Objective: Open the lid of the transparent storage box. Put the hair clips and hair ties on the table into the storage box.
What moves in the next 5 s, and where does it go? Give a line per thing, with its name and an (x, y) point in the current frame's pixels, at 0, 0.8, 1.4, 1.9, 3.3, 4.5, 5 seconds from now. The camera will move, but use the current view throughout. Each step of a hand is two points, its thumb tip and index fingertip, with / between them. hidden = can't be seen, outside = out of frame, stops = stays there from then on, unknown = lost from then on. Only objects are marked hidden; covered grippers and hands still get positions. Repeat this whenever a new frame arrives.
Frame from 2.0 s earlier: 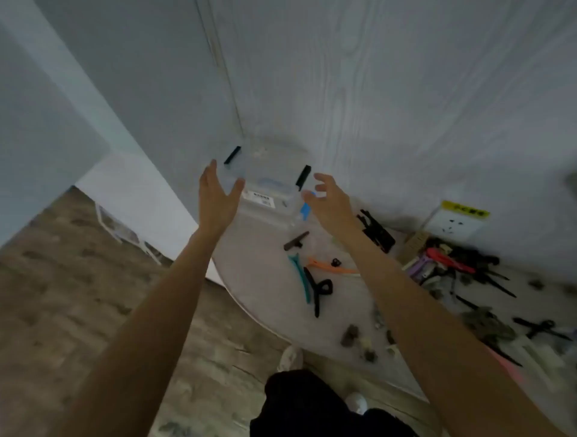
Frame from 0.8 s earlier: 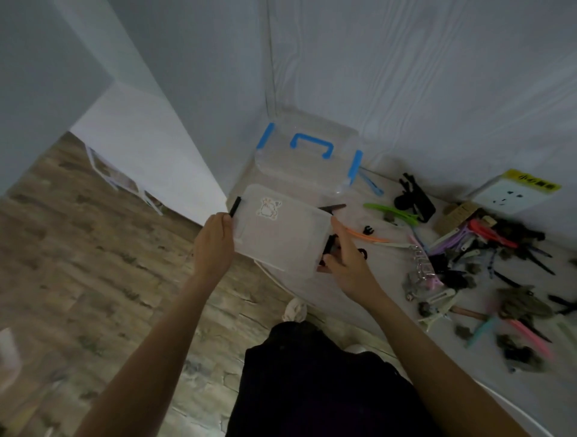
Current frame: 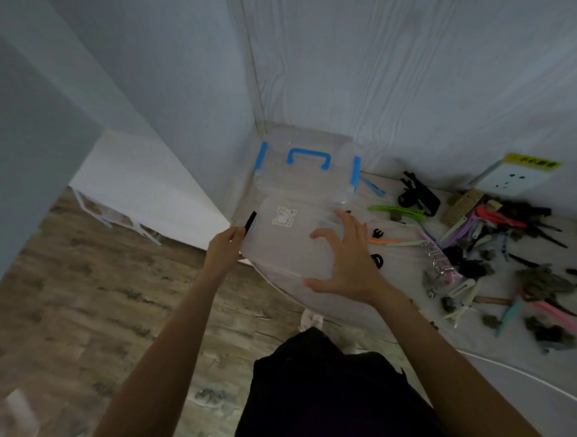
clear box with black latches: (290, 245) (259, 241) (283, 245) stops
clear lid with white sticker: (294, 236) (339, 310) (281, 268) (284, 257) stops
clear lid with blue handle: (308, 160) (308, 160) (308, 160) (308, 159) (301, 140) stops
black crossed-loop claw clip: (376, 261) (376, 261) (376, 261) (376, 261) (376, 261) (445, 263) (441, 257)
silver openwork claw clip: (439, 262) (439, 262) (439, 262) (439, 262) (439, 262) (439, 262) (453, 236)
long teal sectioning clip: (342, 250) (342, 250) (342, 250) (342, 250) (342, 250) (406, 257) (413, 229)
long orange sectioning clip: (386, 241) (386, 241) (386, 241) (386, 241) (386, 241) (443, 217) (432, 216)
left hand: (240, 227)/(249, 239) (254, 276)/(261, 269) (283, 285)/(293, 260) (268, 164)/(258, 157) (278, 196)/(283, 180) (454, 225)/(441, 210) (443, 273)/(440, 242)
right hand: (302, 278)/(312, 233) (341, 361)/(360, 310) (353, 241)/(350, 232) (354, 172)/(362, 168) (372, 171)/(374, 157) (451, 268)/(471, 251) (459, 239)/(474, 236)

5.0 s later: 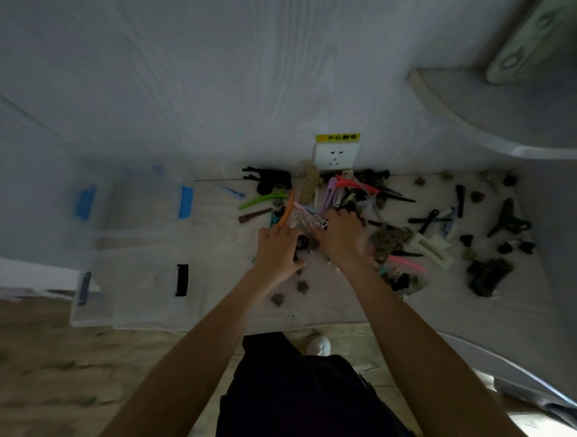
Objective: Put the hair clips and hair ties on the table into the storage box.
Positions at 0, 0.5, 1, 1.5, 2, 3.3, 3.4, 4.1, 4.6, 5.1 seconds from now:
black crossed-loop claw clip: (301, 244) (281, 234) (131, 173) (170, 211) (153, 214) stops
silver openwork claw clip: (311, 220) (319, 225) (224, 176) (163, 152) (165, 189) (151, 200) stops
large black curved claw clip: (269, 178) (269, 178) (269, 178) (269, 178) (269, 178) (240, 173) (217, 165) (131, 200) (116, 215) (125, 211)
tan claw clip: (309, 185) (309, 185) (309, 185) (309, 185) (309, 185) (315, 209) (315, 215) (195, 198) (127, 203) (147, 224)
left hand: (307, 258)/(300, 229) (290, 235)/(282, 213) (124, 174)/(120, 161) (172, 207)/(159, 203) (132, 187)/(137, 179) (231, 175)/(227, 156) (203, 170)/(200, 152) (111, 200)/(109, 182) (98, 224)/(89, 203) (120, 192)/(125, 182)
right hand: (311, 223)/(327, 215) (317, 225)/(324, 217) (214, 183)/(219, 166) (146, 162)/(162, 120) (152, 188)/(156, 164) (314, 222)/(317, 185) (313, 225)/(317, 197) (192, 191)/(186, 176) (108, 208)/(118, 195) (181, 198)/(169, 191)

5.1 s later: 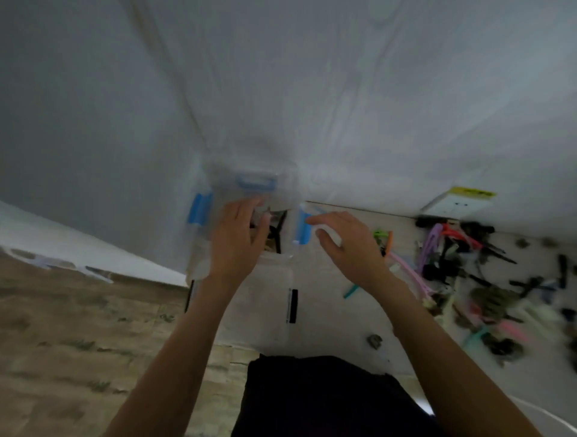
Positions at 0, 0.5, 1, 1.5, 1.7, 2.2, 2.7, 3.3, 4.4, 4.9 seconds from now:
olive wavy claw clip: (493, 303) (493, 303) (499, 294) (506, 284) (485, 272) (238, 214) (218, 215) (217, 206) stops
cream rectangular claw clip: (539, 323) (539, 323) (529, 308) (545, 312) (523, 305) (370, 246) (279, 221) (262, 235) hidden hidden
dark brown rectangular claw clip: outside outside outside outside outside hidden hidden hidden outside (575, 336)
left hand: (265, 212)/(261, 200) (458, 298)/(460, 273) (501, 307)/(486, 274) (518, 306)/(502, 266) (483, 295)/(473, 257) (251, 227)/(223, 211) (216, 222)/(212, 209) (236, 225)/(239, 211) (513, 361)/(518, 336) (568, 345)/(569, 313)
right hand: (322, 228)/(309, 219) (504, 333)/(502, 321) (534, 317)/(548, 301) (556, 312)/(568, 308) (535, 304)/(535, 295) (371, 245)/(375, 234) (277, 221)/(284, 205) (281, 222)/(271, 216) (573, 349)/outside outside

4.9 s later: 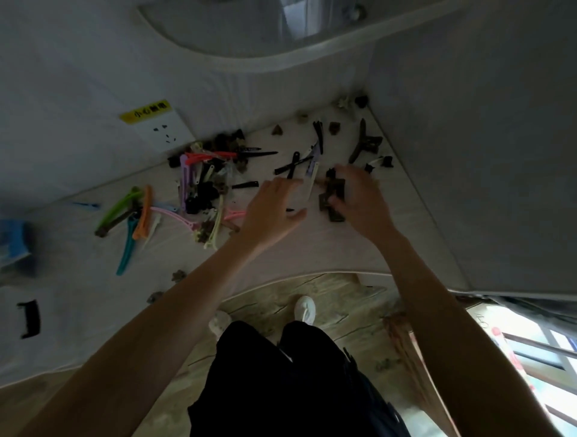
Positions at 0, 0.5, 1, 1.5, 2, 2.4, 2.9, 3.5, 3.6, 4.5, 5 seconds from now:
dark brown rectangular claw clip: (334, 196) (317, 202) (296, 189) (142, 215) outside outside outside outside outside hidden hidden
dark brown looped claw clip: (365, 141) (342, 143) (341, 166) (229, 209) (7, 228) outside outside outside outside outside outside
long teal sectioning clip: (128, 246) (128, 246) (128, 246) (128, 246) (128, 246) (128, 246) (128, 246) (128, 246) (128, 246) (126, 233) (113, 245)
long light pink sectioning clip: (173, 216) (173, 216) (173, 216) (173, 216) (173, 216) (173, 216) (173, 216) (173, 216) (173, 216) (173, 216) (157, 210)
left hand: (306, 210)/(301, 179) (313, 212)/(326, 196) (298, 201)/(290, 178) (156, 214)/(133, 206) outside outside outside outside outside (133, 260)/(127, 238) (121, 253)/(111, 239)
right hand: (333, 195)/(335, 167) (338, 174)/(337, 152) (334, 175)/(347, 147) (223, 206)/(231, 198) outside outside outside outside/(0, 233) outside (180, 287)/(177, 273) (161, 216)/(161, 204)

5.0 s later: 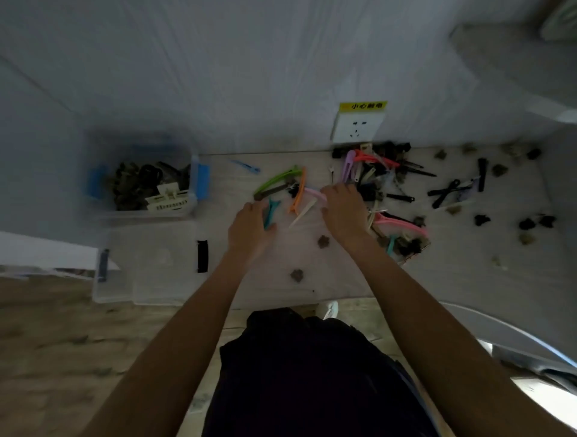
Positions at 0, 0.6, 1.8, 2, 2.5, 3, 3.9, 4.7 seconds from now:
long teal sectioning clip: (270, 212) (278, 174) (271, 195) (265, 185) (164, 246) (168, 286) stops
long green sectioning clip: (279, 178) (289, 173) (273, 182) (266, 169) (175, 229) (168, 277) stops
flat brown hair clip: (271, 191) (271, 191) (282, 174) (278, 172) (189, 231) (170, 239) stops
long orange sectioning clip: (298, 191) (298, 191) (297, 208) (299, 191) (231, 204) (135, 228) (160, 251) (160, 251)
long light pink sectioning clip: (316, 194) (317, 173) (298, 201) (303, 186) (242, 181) (142, 222) hidden (169, 268)
small blue hair clip: (247, 166) (247, 166) (247, 166) (247, 166) (247, 166) (247, 166) hidden (277, 193)
slim white hair clip: (303, 213) (303, 213) (303, 213) (303, 213) (303, 213) (303, 213) (296, 215) (321, 177)
long purple sectioning clip: (347, 167) (347, 167) (347, 167) (347, 167) (347, 167) (347, 167) (347, 167) (327, 166)
left hand: (274, 222)/(265, 205) (272, 180)/(270, 171) (263, 198)/(259, 189) (262, 190)/(257, 179) (165, 248)/(165, 228) (120, 244)/(120, 236) (250, 176)/(267, 158) (277, 198)/(273, 189)
right hand: (327, 202)/(326, 190) (325, 182)/(327, 177) (303, 197)/(303, 191) (305, 190)/(309, 185) (232, 199)/(232, 204) (135, 229)/(149, 226) (310, 214)/(304, 212) (331, 180)/(335, 170)

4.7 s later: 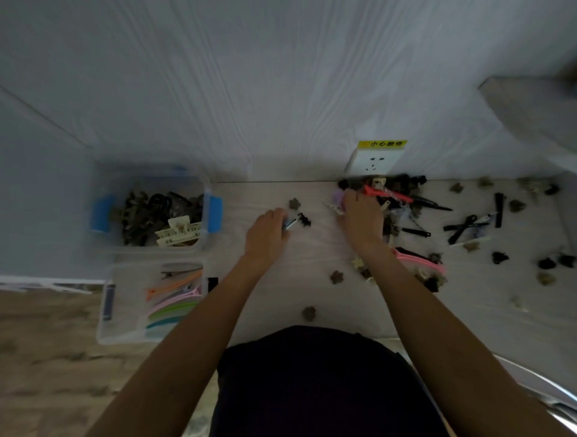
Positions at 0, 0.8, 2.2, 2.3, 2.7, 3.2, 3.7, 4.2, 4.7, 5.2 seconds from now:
small blue hair clip: (288, 223) (267, 246) hidden hidden hidden hidden hidden hidden hidden hidden
thin white clip with black ornament: (297, 220) (277, 240) (164, 304) stops
slim white hair clip: (334, 208) (319, 228) (164, 285) hidden hidden hidden hidden hidden hidden hidden
long purple sectioning clip: (340, 197) (324, 217) (161, 303) stops
long cream hair clip: (386, 260) (386, 260) (386, 260) (386, 260) (386, 260) (384, 253) (408, 248) (397, 266) (376, 233) (377, 235)
small turquoise hair clip: (407, 286) (407, 286) (407, 286) (407, 286) (407, 286) (423, 291) (438, 295) (447, 260) (411, 251) (433, 238)
long coral pink sectioning clip: (420, 261) (420, 261) (420, 261) (420, 261) (420, 261) (420, 261) (420, 261) (420, 261) (399, 256) (423, 238)
left hand: (288, 229)/(285, 219) (267, 253)/(265, 244) (126, 298)/(140, 280) (159, 289)/(167, 273) (318, 301)/(324, 274) (392, 268)/(386, 244) (396, 262)/(399, 252) (384, 273)/(388, 262) (368, 253)/(371, 231) (371, 249)/(370, 230)
right hand: (344, 211)/(349, 201) (339, 235)/(333, 223) (180, 290)/(168, 279) (225, 294)/(213, 286) (381, 317)/(385, 299) (427, 292)/(428, 283) (436, 316)/(448, 304) (455, 273)/(458, 268) (416, 258)/(417, 247) (442, 247)/(446, 248)

